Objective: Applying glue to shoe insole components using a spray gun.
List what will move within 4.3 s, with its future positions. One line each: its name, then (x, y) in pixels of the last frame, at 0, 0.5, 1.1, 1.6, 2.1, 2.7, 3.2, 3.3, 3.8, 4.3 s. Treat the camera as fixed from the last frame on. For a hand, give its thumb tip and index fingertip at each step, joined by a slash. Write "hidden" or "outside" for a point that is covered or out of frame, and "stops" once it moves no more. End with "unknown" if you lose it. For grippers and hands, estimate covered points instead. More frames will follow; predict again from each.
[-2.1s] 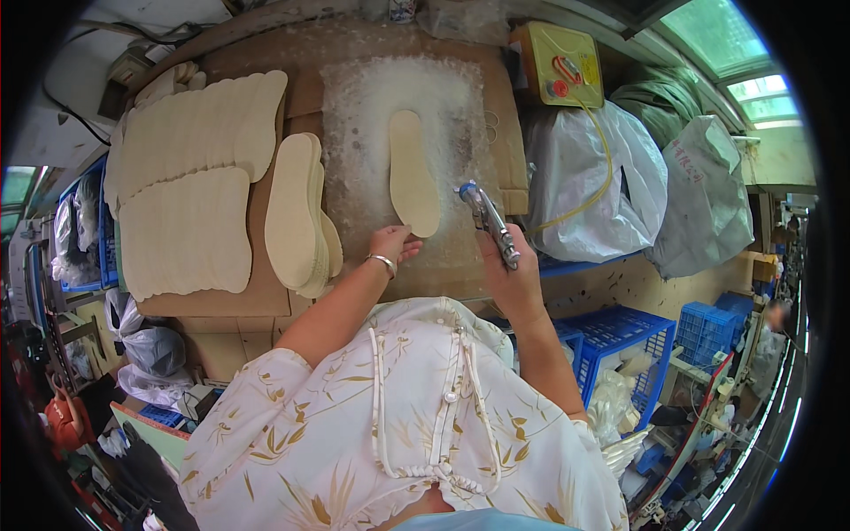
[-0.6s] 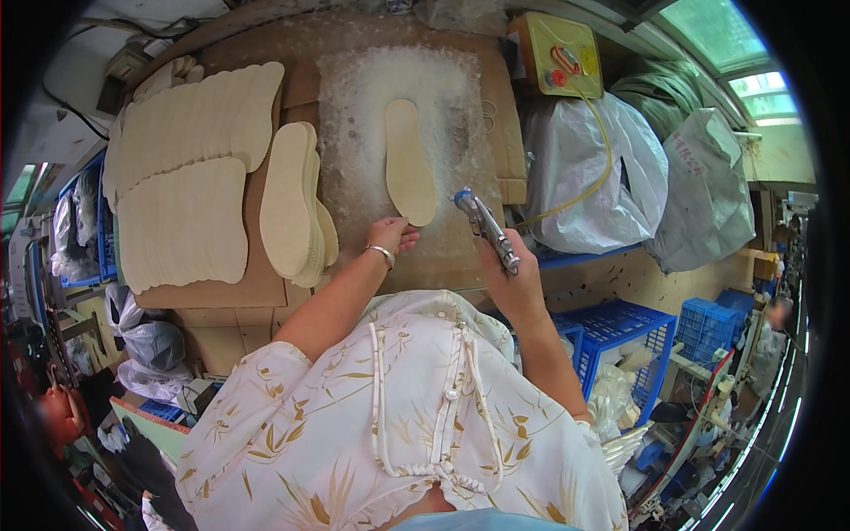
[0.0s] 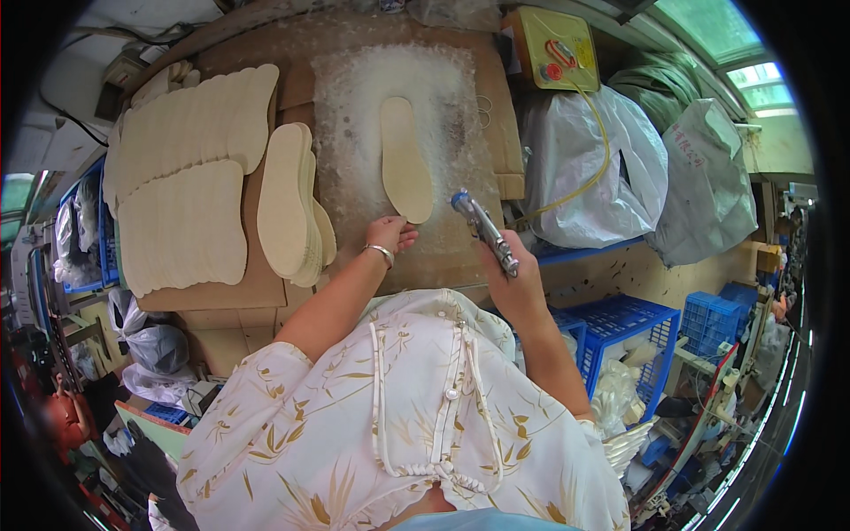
metal spray gun with blue nozzle: (485, 231) (482, 244) (477, 257) (480, 264) (478, 269) (470, 283) (487, 285) (479, 291) (482, 276) (468, 270)
right hand: (481, 248)/(490, 243) (477, 265)/(487, 258) (472, 276)/(483, 270) (476, 280)/(487, 275) (471, 286)/(482, 281) (464, 302)/(476, 296) (477, 301)/(489, 299) (471, 307)/(482, 303) (474, 291)/(485, 288) (462, 288)/(474, 283)

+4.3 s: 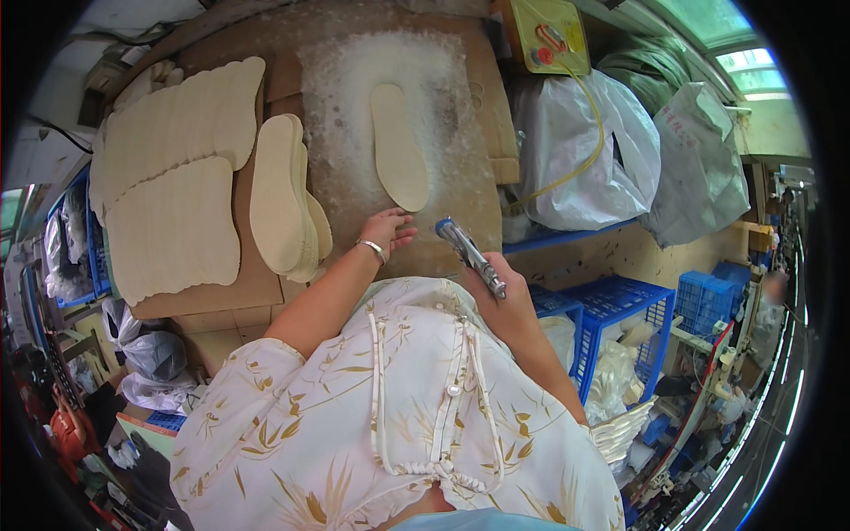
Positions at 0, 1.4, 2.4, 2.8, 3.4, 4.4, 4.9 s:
metal spray gun with blue nozzle: (470, 256) (459, 234) (463, 234) (489, 242) (514, 252) (494, 181) (487, 187)
beige shoe insole: (398, 147) (229, 214) hidden hidden hidden hidden hidden
beige shoe insole: (275, 194) (275, 194) (280, 191) (318, 163) (395, 133) stops
left hand: (401, 217)/(403, 212) (215, 270)/(214, 263) (281, 212)/(254, 198) (300, 176)/(293, 167) (383, 164)/(380, 166) (394, 185)/(396, 191) (396, 188)/(398, 194)
right hand: (466, 275)/(477, 269) (462, 252)/(461, 245) (467, 254)/(467, 244) (487, 260)/(488, 250) (510, 269)/(510, 261) (485, 197)/(491, 198) (479, 205)/(487, 202)

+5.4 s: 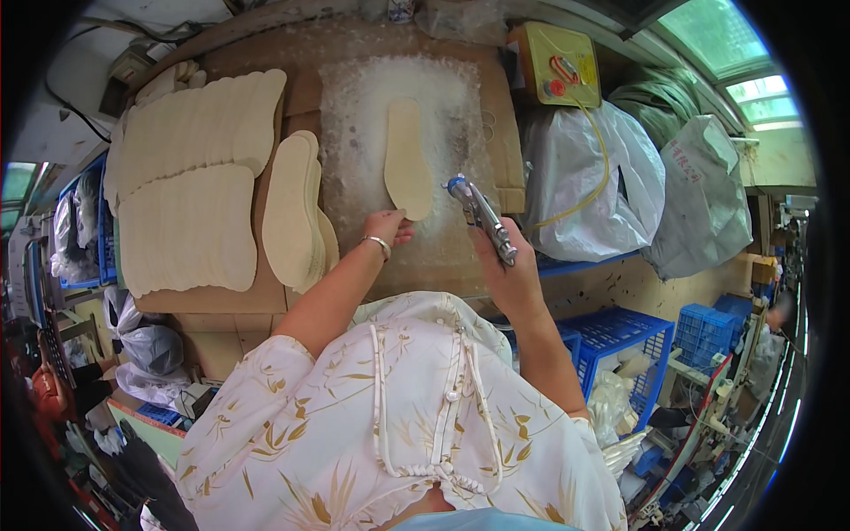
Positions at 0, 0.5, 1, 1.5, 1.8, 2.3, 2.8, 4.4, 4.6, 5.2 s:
metal spray gun with blue nozzle: (483, 218) (491, 217) (486, 232) (493, 227) (493, 227) (477, 245) (490, 245) hidden (474, 284) (484, 286)
right hand: (474, 234)/(483, 233) (482, 233)/(490, 232) (480, 249)/(488, 246) (487, 244)/(495, 241) (485, 243)/(494, 239) (475, 262)/(485, 256) (481, 264)/(491, 258) unknown

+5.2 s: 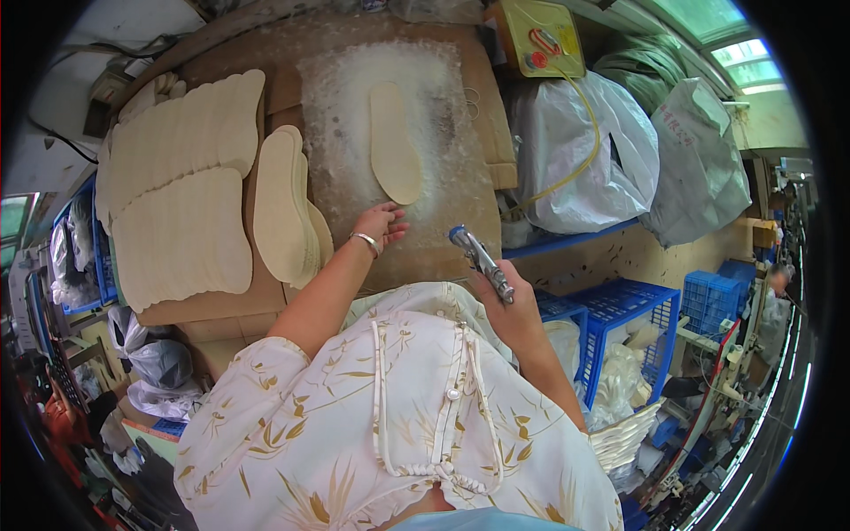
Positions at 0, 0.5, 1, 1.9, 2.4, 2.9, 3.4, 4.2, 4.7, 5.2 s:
metal spray gun with blue nozzle: (482, 262) (472, 270) (495, 250) (478, 233) (443, 233) (441, 233) (455, 228) (496, 220) (466, 156) (463, 152)
beige shoe insole: (393, 143) (393, 143) (394, 142) (241, 145) (234, 224) (245, 232) hidden hidden hidden hidden
beige shoe insole: (278, 206) (278, 206) (278, 206) (278, 206) (278, 206) (278, 206) (278, 202) (388, 143) stops
left hand: (391, 216)/(396, 206) (392, 213)/(396, 206) (386, 189)/(391, 190) (221, 214)/(218, 197) (225, 277)/(222, 266) (234, 281)/(232, 280) (276, 233)/(254, 224) (384, 186)/(382, 190) (392, 192)/(396, 197) (398, 196)/(401, 202)
right hand: (476, 279)/(486, 273) (468, 287)/(480, 282) (487, 271)/(491, 256) (476, 248)/(476, 246) (443, 250)/(450, 248) (444, 250)/(449, 248) (458, 245)/(460, 238) (495, 236)/(496, 229) (462, 168)/(471, 170) (457, 164)/(467, 168)

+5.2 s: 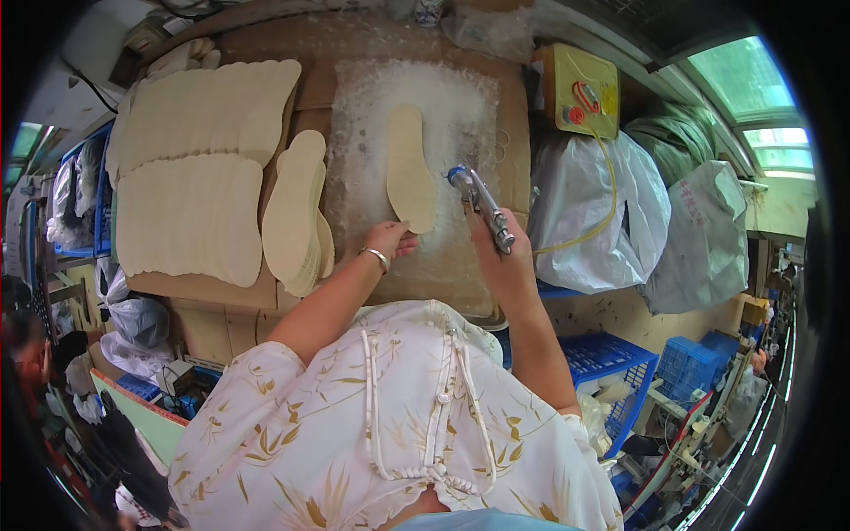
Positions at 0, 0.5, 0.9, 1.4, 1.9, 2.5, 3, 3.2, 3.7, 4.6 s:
metal spray gun with blue nozzle: (482, 207) (481, 215) (475, 228) (487, 224) (478, 241) (484, 255) (489, 250) (476, 267) (487, 268) (478, 280)
right hand: (475, 218)/(482, 222) (469, 229)/(479, 232) (469, 239)/(479, 240) (475, 239)/(484, 240) (470, 254)/(480, 253) (478, 270)/(487, 267) (479, 267)/(489, 263) (473, 281)/(482, 277) (477, 286)/(488, 281) (470, 301)/(480, 295)

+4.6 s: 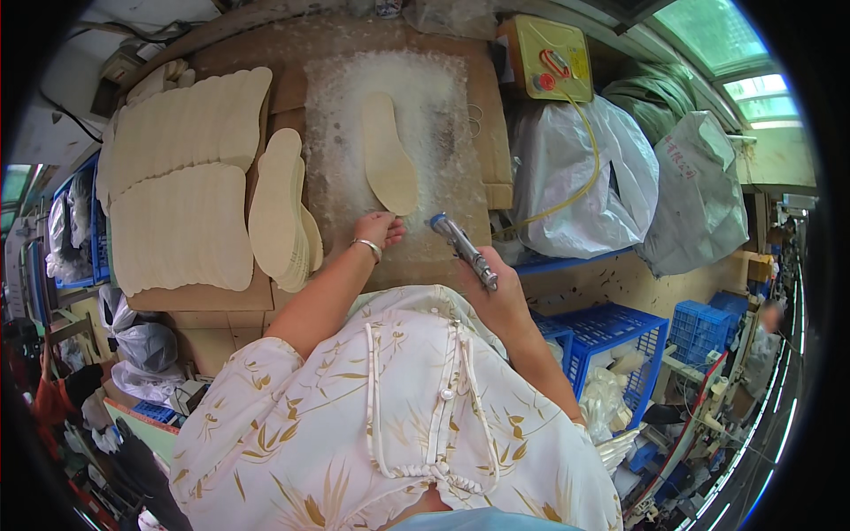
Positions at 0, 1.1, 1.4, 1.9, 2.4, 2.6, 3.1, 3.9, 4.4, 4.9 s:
metal spray gun with blue nozzle: (464, 250) (479, 261) (476, 264) (474, 258) (474, 243) (456, 250) (497, 243) (484, 239) (456, 239) (448, 244)
beige shoe insole: (388, 154) (386, 154) (386, 154) (386, 154) (386, 154) (386, 154) (385, 153) (344, 113) (203, 207) (239, 226)
left hand: (392, 213)/(394, 217) (388, 224)/(390, 216) (387, 225)/(389, 216) (388, 224)/(390, 217) (388, 222)/(390, 217) (390, 220)/(393, 217) (384, 204)/(384, 206) (314, 152)/(320, 146) (180, 261)/(181, 247) (223, 276)/(224, 267)
right hand: (458, 271)/(468, 264) (472, 278)/(482, 275) (469, 282)/(478, 278) (471, 273)/(481, 271) (469, 258)/(482, 256) (455, 268)/(465, 261) (490, 262)/(489, 257) (485, 252)/(481, 258) (453, 253)/(455, 255) (447, 256)/(453, 261)

